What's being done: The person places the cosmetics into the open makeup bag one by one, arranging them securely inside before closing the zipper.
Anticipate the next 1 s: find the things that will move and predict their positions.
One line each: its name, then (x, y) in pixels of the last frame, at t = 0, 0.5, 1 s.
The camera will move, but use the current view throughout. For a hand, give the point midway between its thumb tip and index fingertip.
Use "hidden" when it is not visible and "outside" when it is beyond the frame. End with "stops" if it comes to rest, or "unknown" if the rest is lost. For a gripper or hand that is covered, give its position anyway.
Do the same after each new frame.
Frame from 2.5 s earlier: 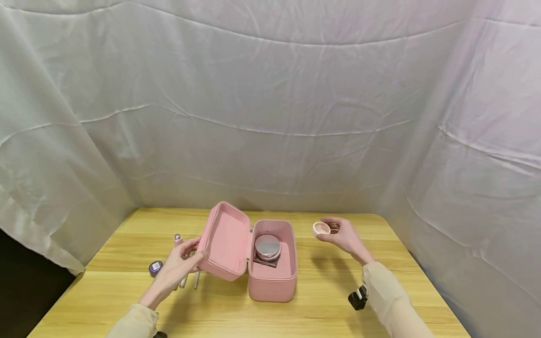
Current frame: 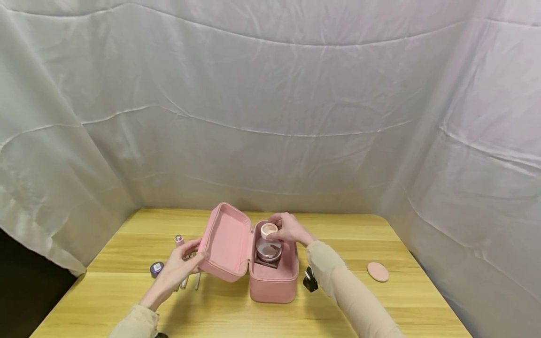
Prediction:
small white round cosmetic jar: (269, 231) (267, 244) (267, 242)
right hand: (268, 230) (270, 227) (279, 223)

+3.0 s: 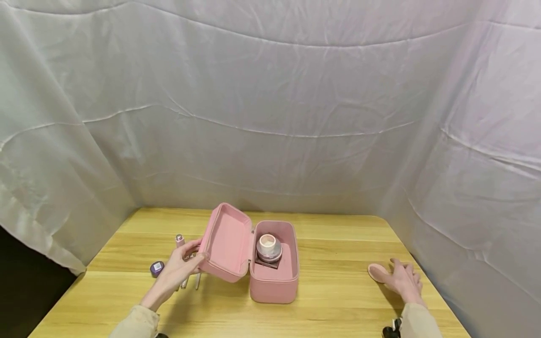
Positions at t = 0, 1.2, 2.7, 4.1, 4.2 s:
pink round powder puff: (378, 272) (375, 270) (348, 242) (289, 227) (286, 229)
right hand: (383, 262) (375, 270) (349, 242) (291, 228) (288, 229)

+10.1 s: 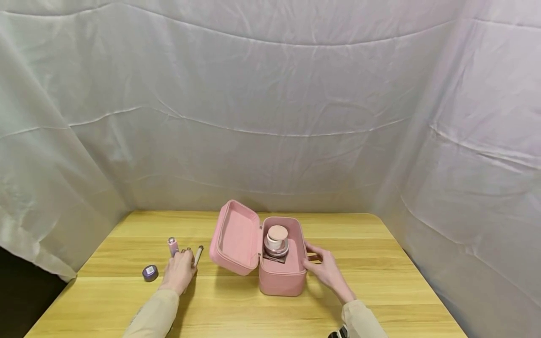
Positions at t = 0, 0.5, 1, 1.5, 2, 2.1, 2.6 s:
white-handled makeup brush: (194, 266) (195, 264) (195, 253) (198, 234) (226, 216) (233, 214) (267, 225)
left hand: (196, 265) (195, 261) (197, 248) (196, 228) (226, 209) (233, 206) (268, 216)

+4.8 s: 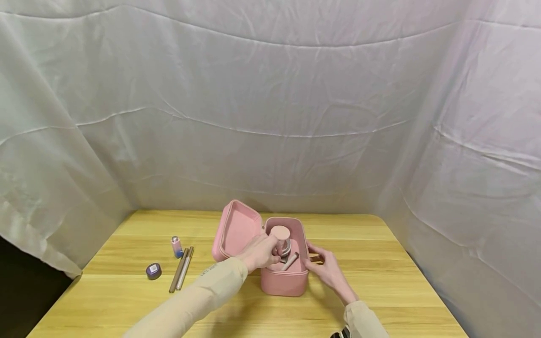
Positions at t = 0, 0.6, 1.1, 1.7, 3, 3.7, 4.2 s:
white cosmetic pen with gold cap: (185, 269) (185, 269) (185, 269) (185, 269) hidden (194, 259) (195, 250)
left hand: (280, 257) (281, 247) (254, 210) (198, 221) (189, 259) (194, 262) (200, 246)

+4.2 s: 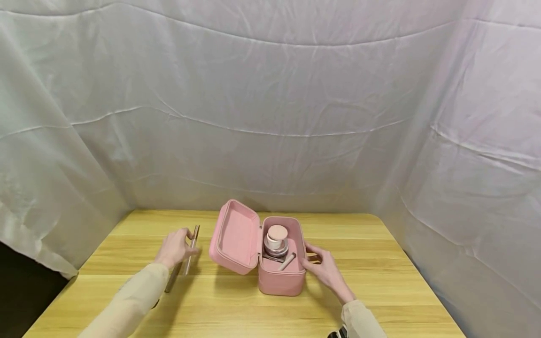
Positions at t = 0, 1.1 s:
white cosmetic pen with gold cap: (192, 250) (243, 210)
left hand: (197, 246) (247, 208)

